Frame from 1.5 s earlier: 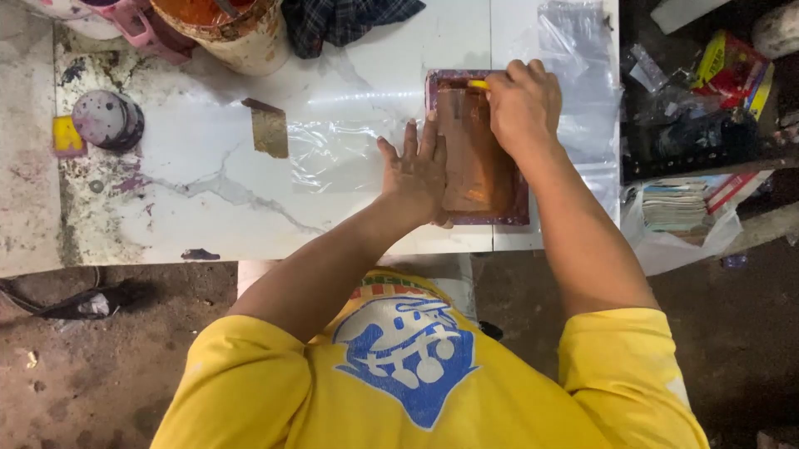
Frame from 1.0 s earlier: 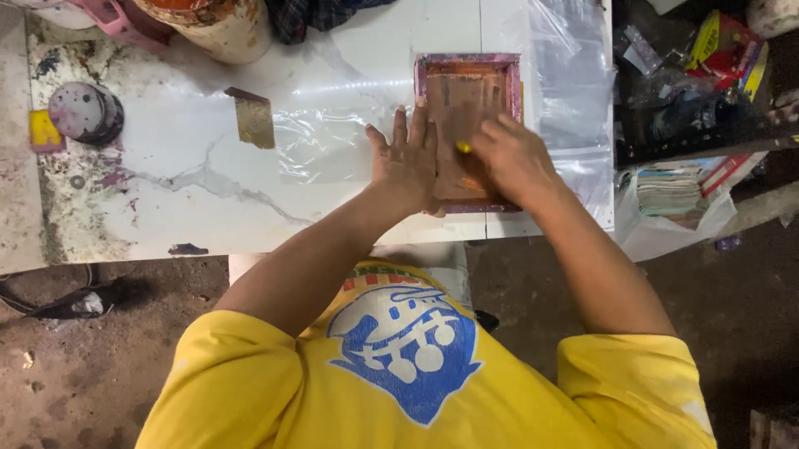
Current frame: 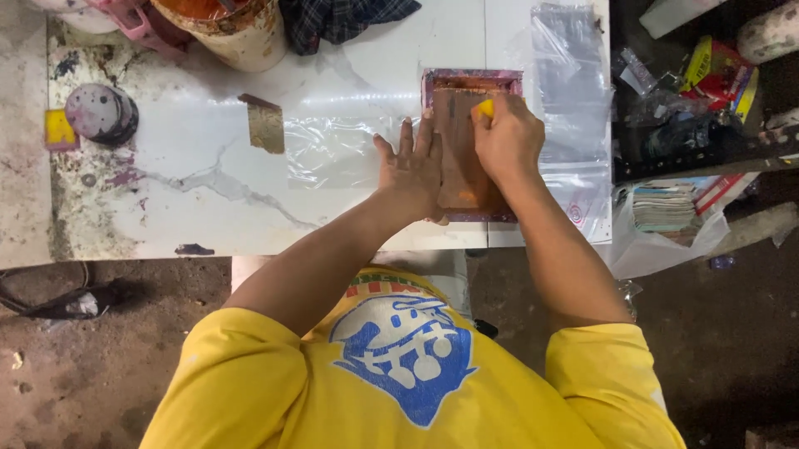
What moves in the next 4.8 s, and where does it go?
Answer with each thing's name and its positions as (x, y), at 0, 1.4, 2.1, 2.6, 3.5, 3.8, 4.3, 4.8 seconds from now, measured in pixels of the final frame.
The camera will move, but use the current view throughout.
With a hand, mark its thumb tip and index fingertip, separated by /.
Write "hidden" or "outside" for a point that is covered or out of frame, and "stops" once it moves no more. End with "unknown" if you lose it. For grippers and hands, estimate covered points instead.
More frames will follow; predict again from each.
yellow squeegee: (483, 111) (469, 169) (490, 149) (484, 105) (462, 180) (481, 200) (485, 110) (491, 97)
left hand: (443, 225)/(435, 137) (451, 224)/(437, 140) (452, 225)/(437, 142) (454, 225)/(435, 140) (452, 224)/(438, 140) (453, 223)/(438, 140) (454, 224)/(438, 140) (460, 225)/(438, 136)
right hand: (482, 113)/(491, 109) (489, 183)/(485, 179) (484, 156)/(495, 153) (482, 108)/(491, 108) (473, 181)/(480, 184) (494, 196)/(500, 202) (486, 117)/(493, 112) (487, 101)/(500, 108)

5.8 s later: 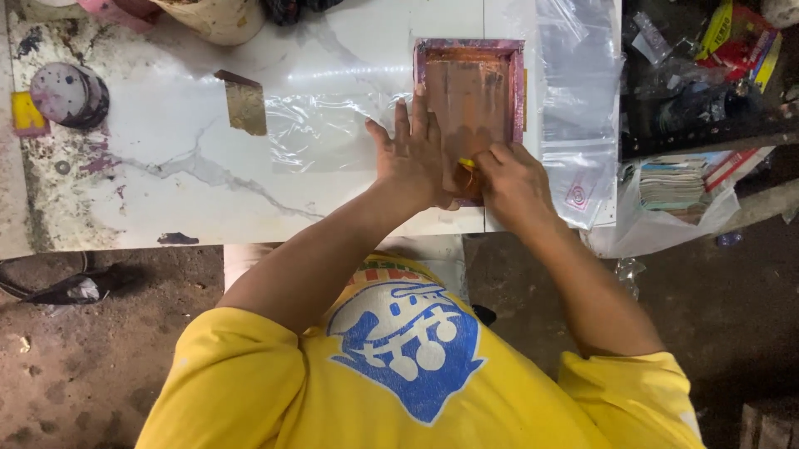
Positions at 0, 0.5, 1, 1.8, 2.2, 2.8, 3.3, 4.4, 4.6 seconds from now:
yellow squeegee: (467, 165) (471, 136) (478, 78) (463, 66) (463, 65) (467, 98) (466, 146) (457, 180) (461, 185)
left hand: (452, 208)/(430, 118) (451, 208)/(430, 119) (452, 210)/(431, 112) (457, 210)/(429, 114) (445, 213)/(430, 113) (437, 215)/(433, 113) (432, 216)/(437, 113) (436, 217)/(430, 122) (438, 218)/(430, 123)
right hand: (482, 168)/(481, 168) (470, 139)/(477, 136) (489, 79)/(492, 81) (485, 71)/(478, 74) (495, 74)/(483, 78) (478, 99)/(477, 104) (487, 154)/(484, 158) (471, 181)/(470, 186) (467, 186)/(469, 191)

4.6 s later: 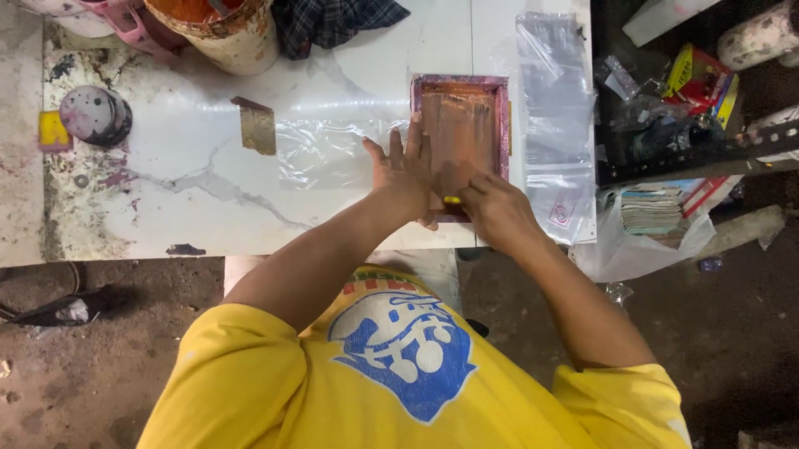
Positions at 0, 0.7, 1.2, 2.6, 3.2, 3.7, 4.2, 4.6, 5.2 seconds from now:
yellow squeegee: (453, 200) (484, 101) (469, 96) (461, 186) (442, 101) (453, 205) (483, 117) (469, 108) (474, 100)
left hand: (432, 230)/(425, 143) (433, 230)/(425, 144) (435, 226)/(423, 144) (434, 230)/(422, 144) (433, 230)/(425, 136) (434, 231)/(423, 139) (435, 232)/(424, 142) (447, 224)/(426, 140) (442, 224)/(436, 131)
right hand: (459, 200)/(460, 206) (484, 108)/(489, 103) (470, 105)/(476, 99) (467, 192)/(466, 186) (450, 103)/(448, 102) (459, 206)/(468, 209) (483, 118)/(489, 117) (468, 114)/(477, 114) (475, 107)/(486, 104)

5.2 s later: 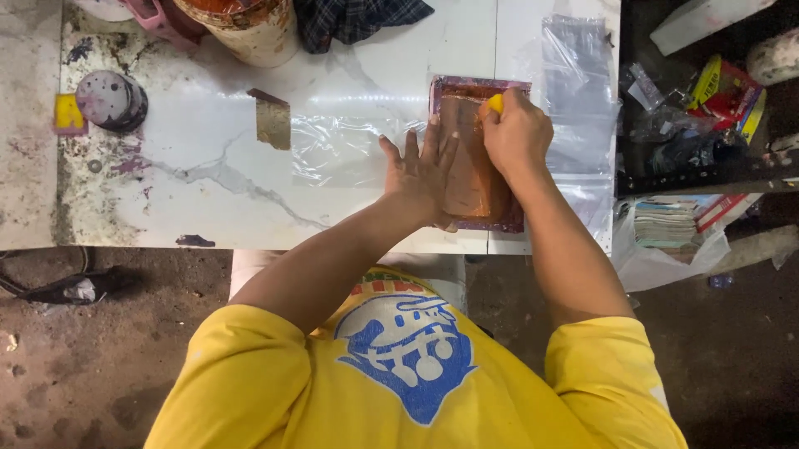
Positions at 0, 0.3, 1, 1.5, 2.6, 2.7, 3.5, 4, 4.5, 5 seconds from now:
yellow squeegee: (494, 104) (489, 97) (472, 121) (470, 201) (485, 130) (484, 130) (476, 97) (471, 144) (468, 186) (499, 119)
left hand: (455, 230)/(454, 135) (452, 231)/(447, 135) (454, 232)/(454, 132) (451, 232)/(451, 137) (440, 235)/(441, 147) (439, 235)/(440, 149) (440, 236)/(442, 142) (443, 234)/(442, 146) (440, 235)/(440, 147) (469, 231)/(442, 149)
right hand: (495, 111)/(506, 108) (498, 105)/(503, 104) (481, 120)/(472, 115) (476, 203)/(475, 199) (483, 136)/(492, 136) (483, 137)/(491, 136) (492, 102)/(482, 101) (479, 144)/(479, 148) (467, 187)/(472, 185) (504, 123)/(507, 122)

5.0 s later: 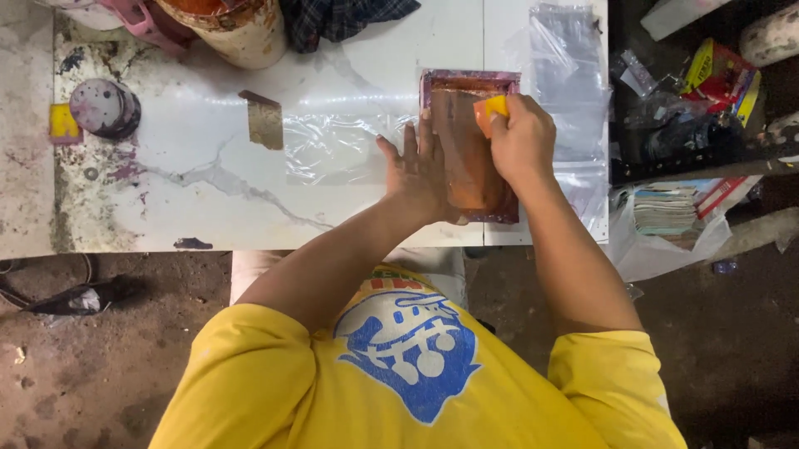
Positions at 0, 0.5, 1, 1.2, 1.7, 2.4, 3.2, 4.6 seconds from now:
yellow squeegee: (492, 110) (469, 84) (456, 137) (455, 188) (490, 119) (471, 86) (480, 160) (482, 140)
left hand: (465, 222)/(436, 141) (469, 221)/(446, 127) (468, 217)/(441, 125) (462, 219)/(441, 128) (462, 222)/(442, 131) (465, 224)/(442, 128) (463, 224)/(440, 134) (464, 227)/(438, 137)
right hand: (497, 114)/(500, 112) (484, 91)/(482, 91) (462, 138)/(467, 143) (466, 188)/(472, 192) (492, 120)/(503, 126) (483, 89)/(484, 97) (477, 168)/(483, 166) (486, 150)/(490, 141)

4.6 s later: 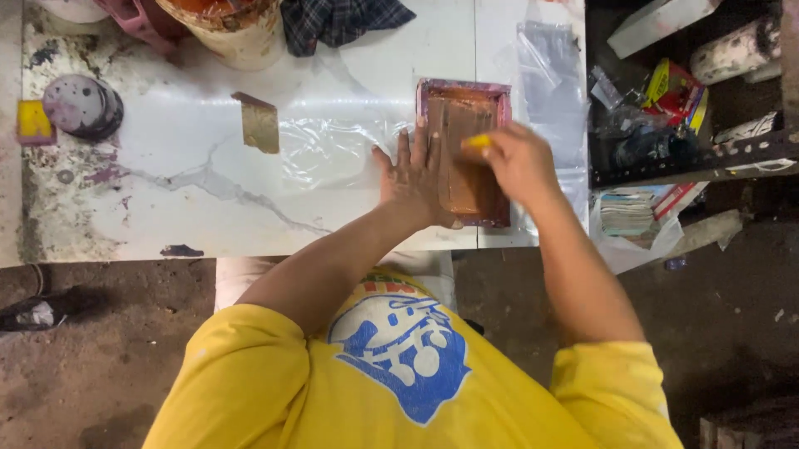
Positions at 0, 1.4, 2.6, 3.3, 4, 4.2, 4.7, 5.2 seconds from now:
yellow squeegee: (477, 143) (469, 212) (469, 212) (541, 223) (385, 229) (387, 227) (399, 219) (405, 213)
pink screen printing frame: (463, 152) (463, 152) (467, 159) (561, 144) (368, 166) (371, 167) (385, 164) (390, 161)
left hand: (462, 228)/(435, 140) (403, 211)/(369, 129) (342, 207)/(311, 155) (329, 202)/(296, 147) (328, 204)/(315, 176) (324, 196)/(316, 171) (336, 191)/(333, 168) (356, 193)/(343, 166)
right hand: (480, 153)/(484, 144) (497, 226)/(508, 203) (505, 203)/(511, 204) (572, 218)/(573, 216) (415, 220)/(425, 218) (418, 225)/(424, 216) (429, 219)/(438, 212) (437, 215)/(445, 206)

